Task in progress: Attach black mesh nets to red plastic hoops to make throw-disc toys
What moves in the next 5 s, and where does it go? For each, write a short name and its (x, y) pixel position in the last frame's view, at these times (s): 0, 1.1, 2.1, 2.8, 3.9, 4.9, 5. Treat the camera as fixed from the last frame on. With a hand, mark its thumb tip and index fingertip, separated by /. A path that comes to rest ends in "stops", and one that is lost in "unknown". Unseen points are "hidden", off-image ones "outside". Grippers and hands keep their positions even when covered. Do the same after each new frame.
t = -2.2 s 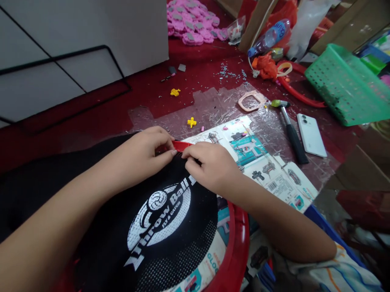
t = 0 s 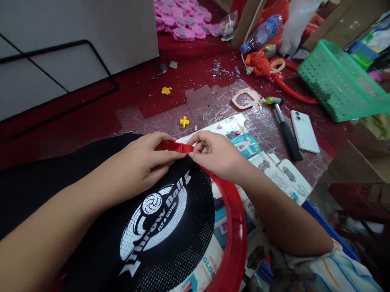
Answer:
red plastic hoop: (155, 235) (167, 265) (162, 242) (162, 244) (162, 240) (160, 237) (160, 237)
black mesh net with Throw Ball logo: (154, 219) (155, 244) (162, 223) (166, 224) (169, 220) stops
left hand: (172, 160)/(186, 154) (146, 173)/(145, 159) (161, 150)/(157, 154) (162, 151)/(163, 147) (165, 161)/(175, 150) (163, 164)/(172, 149) (162, 164)/(173, 150)
right hand: (193, 153)/(188, 150) (180, 180)/(173, 174) (177, 160)/(167, 153) (188, 150)/(180, 141) (193, 145)/(181, 139) (198, 149)/(192, 135) (198, 148)/(191, 135)

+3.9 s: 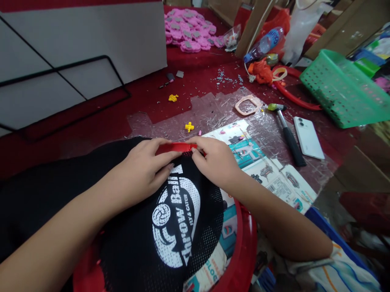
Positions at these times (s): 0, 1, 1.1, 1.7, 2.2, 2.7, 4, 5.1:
red plastic hoop: (166, 239) (164, 236) (164, 236) (165, 237) (170, 239) (184, 257) (177, 237) (177, 233)
black mesh net with Throw Ball logo: (173, 221) (172, 221) (173, 221) (173, 222) (174, 223) (176, 239) (181, 221) (183, 219)
left hand: (170, 164)/(180, 154) (169, 166)/(177, 152) (168, 166)/(178, 153) (168, 166)/(184, 159) (169, 165)/(182, 149) (134, 186)/(136, 169) (175, 150)/(170, 156) (180, 167)/(188, 148)
right hand: (197, 149)/(186, 143) (201, 153)/(196, 140) (201, 152)/(195, 140) (202, 153)/(194, 143) (209, 150)/(200, 143) (195, 185)/(190, 188) (194, 157)/(183, 156) (202, 149)/(191, 139)

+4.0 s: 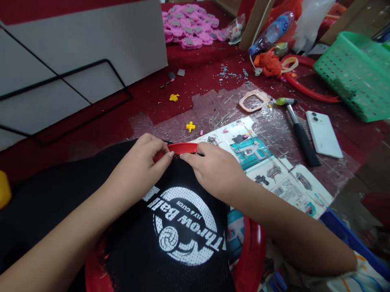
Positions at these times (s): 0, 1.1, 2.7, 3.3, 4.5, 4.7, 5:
red plastic hoop: (175, 242) (175, 238) (155, 243) (151, 241) (159, 240) stops
black mesh net with Throw Ball logo: (180, 225) (181, 223) (164, 230) (164, 229) (171, 225) stops
left hand: (174, 152)/(169, 157) (179, 169)/(187, 149) (153, 172)/(151, 166) (166, 155)/(172, 156) (172, 154)/(173, 157) (173, 154)/(174, 154) (170, 152)/(170, 155)
right hand: (193, 159)/(184, 157) (202, 150)/(190, 140) (191, 181)/(187, 185) (182, 162)/(171, 156) (185, 151)/(181, 150) (184, 151)/(181, 151) (187, 152)/(177, 149)

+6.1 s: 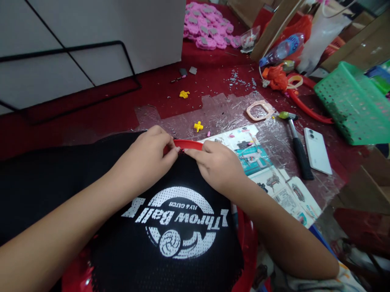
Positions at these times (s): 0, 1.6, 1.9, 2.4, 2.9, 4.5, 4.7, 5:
red plastic hoop: (161, 239) (168, 248) (171, 246) (168, 240) (167, 240) (159, 240) (158, 245) (163, 241)
black mesh net with Throw Ball logo: (175, 222) (176, 237) (179, 234) (178, 229) (178, 229) (167, 234) (167, 238) (171, 235)
left hand: (178, 147)/(173, 152) (154, 176)/(151, 166) (180, 159)/(175, 159) (176, 150)/(172, 155) (177, 152)/(175, 151) (158, 161)/(167, 141) (167, 163)/(172, 151) (183, 157)/(181, 159)
right hand: (198, 153)/(186, 149) (192, 179)/(195, 183) (200, 163)/(196, 162) (193, 160)/(182, 155) (199, 152)/(193, 145) (197, 175)/(206, 182) (192, 177)/(195, 180) (196, 172)/(196, 176)

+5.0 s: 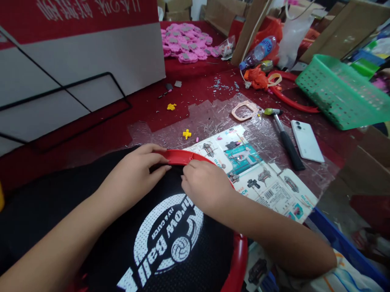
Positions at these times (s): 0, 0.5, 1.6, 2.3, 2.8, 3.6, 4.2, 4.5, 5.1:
red plastic hoop: (158, 242) (162, 240) (162, 239) (149, 237) (151, 247) (158, 238) stops
black mesh net with Throw Ball logo: (166, 235) (166, 231) (168, 230) (159, 229) (161, 238) (165, 229) stops
left hand: (171, 163)/(171, 165) (165, 158)/(166, 160) (171, 167)/(179, 156) (154, 167)/(158, 148) (160, 173)/(167, 162) (168, 154)/(167, 157) (169, 155)/(166, 160) (170, 154)/(171, 152) (175, 164)/(184, 158)
right hand: (186, 175)/(187, 179) (187, 164)/(175, 165) (192, 156)/(185, 148) (193, 169)/(201, 176) (184, 174)/(186, 179) (183, 161)/(175, 160) (185, 160)/(177, 159) (191, 157)/(187, 150) (190, 156)/(188, 150)

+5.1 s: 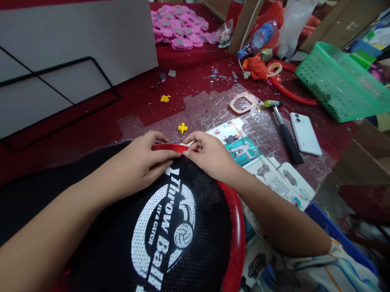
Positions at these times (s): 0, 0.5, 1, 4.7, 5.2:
red plastic hoop: (154, 238) (152, 240) (164, 256) hidden hidden
black mesh net with Throw Ball logo: (160, 230) (162, 231) (168, 240) hidden hidden
left hand: (170, 160)/(180, 153) (170, 157)/(174, 144) (135, 224)/(130, 200) unknown
right hand: (187, 151)/(185, 145) (196, 137)/(195, 140) (200, 169)/(209, 171) outside unknown

